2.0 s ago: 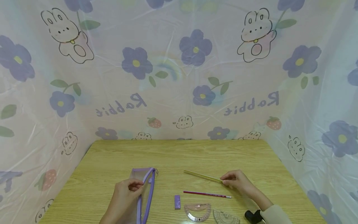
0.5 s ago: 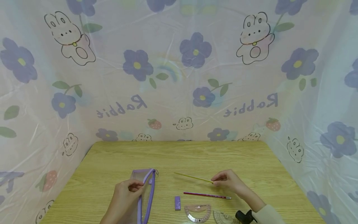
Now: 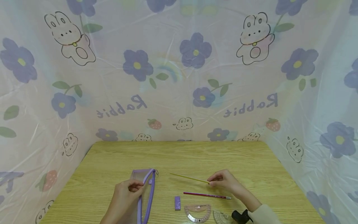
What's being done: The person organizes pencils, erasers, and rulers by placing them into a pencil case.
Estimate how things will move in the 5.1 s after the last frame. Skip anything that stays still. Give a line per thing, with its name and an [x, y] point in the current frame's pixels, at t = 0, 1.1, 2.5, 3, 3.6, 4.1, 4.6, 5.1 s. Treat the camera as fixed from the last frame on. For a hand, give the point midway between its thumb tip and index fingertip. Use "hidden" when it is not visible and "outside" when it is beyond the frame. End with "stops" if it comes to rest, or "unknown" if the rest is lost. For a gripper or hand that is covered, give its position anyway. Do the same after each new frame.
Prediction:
yellow pencil: [191, 178] [179, 180] [166, 181] [159, 181] [157, 180] [154, 180] [152, 180] [150, 180]
right hand: [210, 184] [199, 184] [185, 186] [178, 186] [175, 186] [172, 186] [169, 188] [167, 189]

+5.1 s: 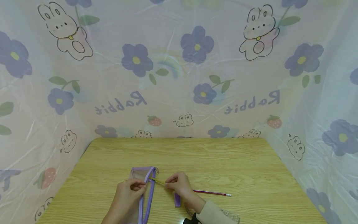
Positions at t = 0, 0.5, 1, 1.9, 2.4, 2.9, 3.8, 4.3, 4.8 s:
yellow pencil: [150, 178] [148, 180] [147, 183] [145, 190] [143, 195] [143, 201] stops
right hand: [167, 187] [162, 191] [158, 196] [150, 201] [145, 206] [147, 204] [154, 198] [158, 195] [167, 190]

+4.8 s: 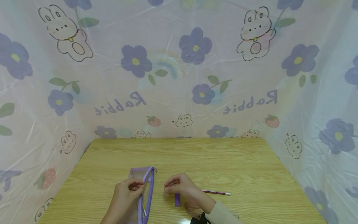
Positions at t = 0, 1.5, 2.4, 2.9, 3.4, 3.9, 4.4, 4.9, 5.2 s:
right hand: [166, 190] [182, 186] [190, 184] [197, 183] [202, 182] [208, 181] [215, 183] [219, 185] [221, 186]

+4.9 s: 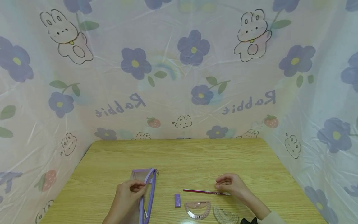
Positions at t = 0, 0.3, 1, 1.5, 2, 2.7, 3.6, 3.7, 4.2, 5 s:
red pencil: [207, 192] [207, 192] [207, 192] [207, 192] [207, 192] [207, 187] [206, 185] stops
right hand: [219, 185] [221, 186] [223, 189] [224, 192] [225, 194] [225, 194] [223, 193] stops

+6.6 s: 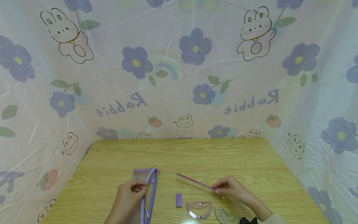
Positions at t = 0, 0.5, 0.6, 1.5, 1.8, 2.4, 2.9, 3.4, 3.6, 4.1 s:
red pencil: [197, 183] [194, 183] [193, 183] [187, 183] [187, 183] [183, 183] [179, 183] [176, 182] [175, 181] [171, 181]
right hand: [215, 191] [212, 191] [211, 191] [205, 191] [204, 192] [200, 191] [196, 191] [193, 190] [192, 189] [188, 189]

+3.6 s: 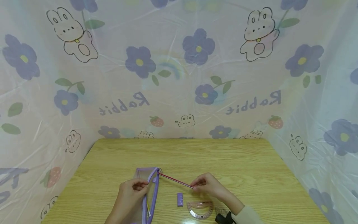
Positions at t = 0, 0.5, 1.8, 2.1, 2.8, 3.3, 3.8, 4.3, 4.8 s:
red pencil: [176, 180] [173, 181] [166, 178] [164, 179] [162, 178] [160, 178] [159, 178] [158, 178] [157, 180]
right hand: [194, 189] [190, 189] [181, 188] [179, 188] [177, 188] [175, 189] [173, 190] [171, 191] [169, 192]

